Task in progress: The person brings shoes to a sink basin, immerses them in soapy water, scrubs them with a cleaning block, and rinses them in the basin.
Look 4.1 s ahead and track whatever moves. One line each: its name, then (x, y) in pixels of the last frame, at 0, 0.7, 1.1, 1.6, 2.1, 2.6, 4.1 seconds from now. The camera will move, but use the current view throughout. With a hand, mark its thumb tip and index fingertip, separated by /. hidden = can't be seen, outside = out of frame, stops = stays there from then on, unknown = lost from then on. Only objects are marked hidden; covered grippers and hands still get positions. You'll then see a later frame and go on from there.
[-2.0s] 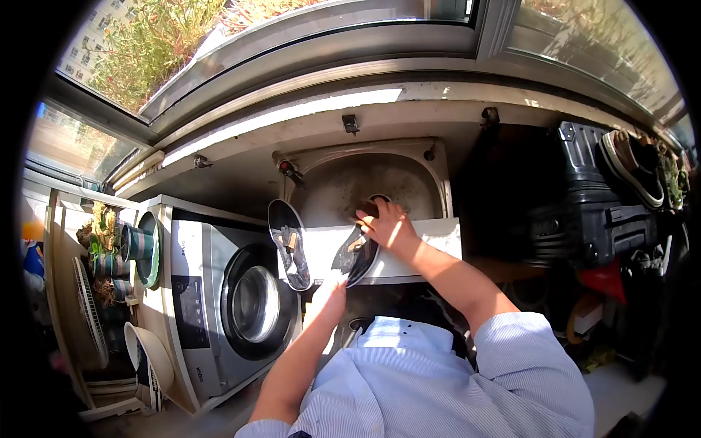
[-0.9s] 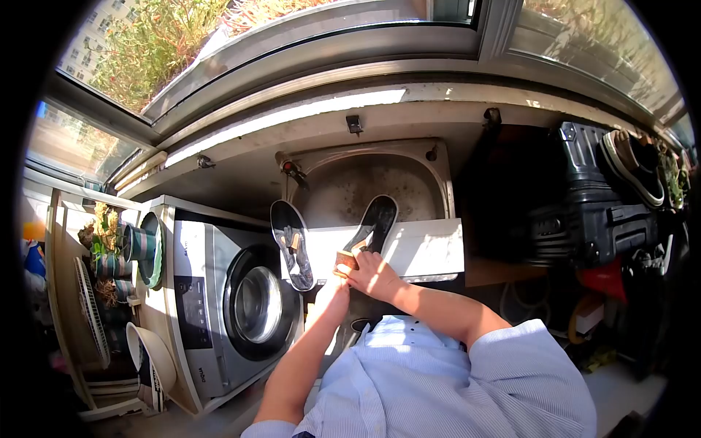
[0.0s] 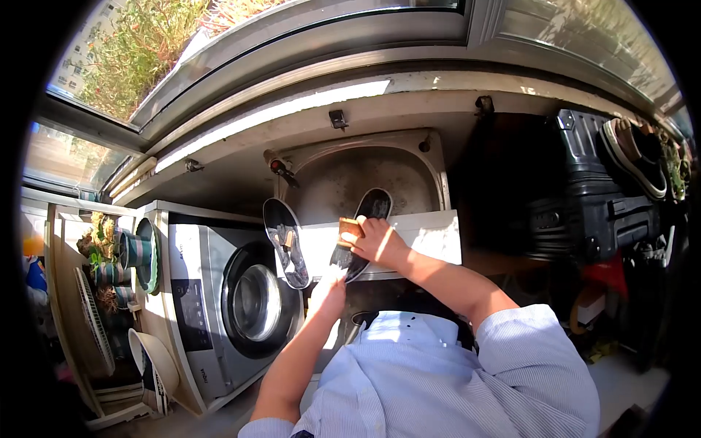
black insole with white rim: (360, 237) (364, 231) (363, 233) (342, 226) (310, 197) (299, 198) (355, 190)
brown cleaning block: (350, 230) (346, 254) (393, 173) hidden hidden hidden hidden
left hand: (343, 284)/(343, 277) (344, 280)/(343, 279) (347, 282)/(344, 271) (312, 255)/(305, 244) (282, 220)/(267, 213) (287, 203)/(267, 205) (344, 290)/(330, 266)
right hand: (356, 247)/(347, 233) (353, 265)/(345, 250) (394, 180)/(395, 164) (380, 223)/(367, 188) (356, 218)/(357, 198) (342, 246)/(342, 238) (370, 203)/(349, 183)

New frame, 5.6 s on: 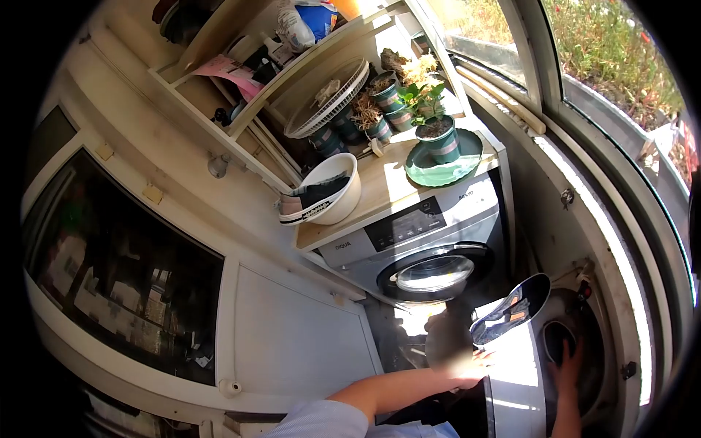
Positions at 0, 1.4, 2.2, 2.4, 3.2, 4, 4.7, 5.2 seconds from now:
black insole with white rim: (560, 348) (567, 358) (581, 381) (567, 374) (567, 381) (575, 373) (566, 401) (567, 387)
left hand: (477, 375)/(495, 366) (475, 379)/(477, 366) (514, 380)/(524, 363) (558, 371)/(556, 385) (577, 344)/(600, 312) (588, 348)/(596, 342) (606, 347)/(608, 355) (612, 332)/(612, 334)
right hand: (554, 368)/(569, 339) (559, 371)/(571, 349) (562, 393)/(592, 377) (542, 383)/(582, 376) (548, 420)/(561, 410) (533, 399)/(540, 397) (549, 432)/(558, 420) (545, 431)/(548, 418)

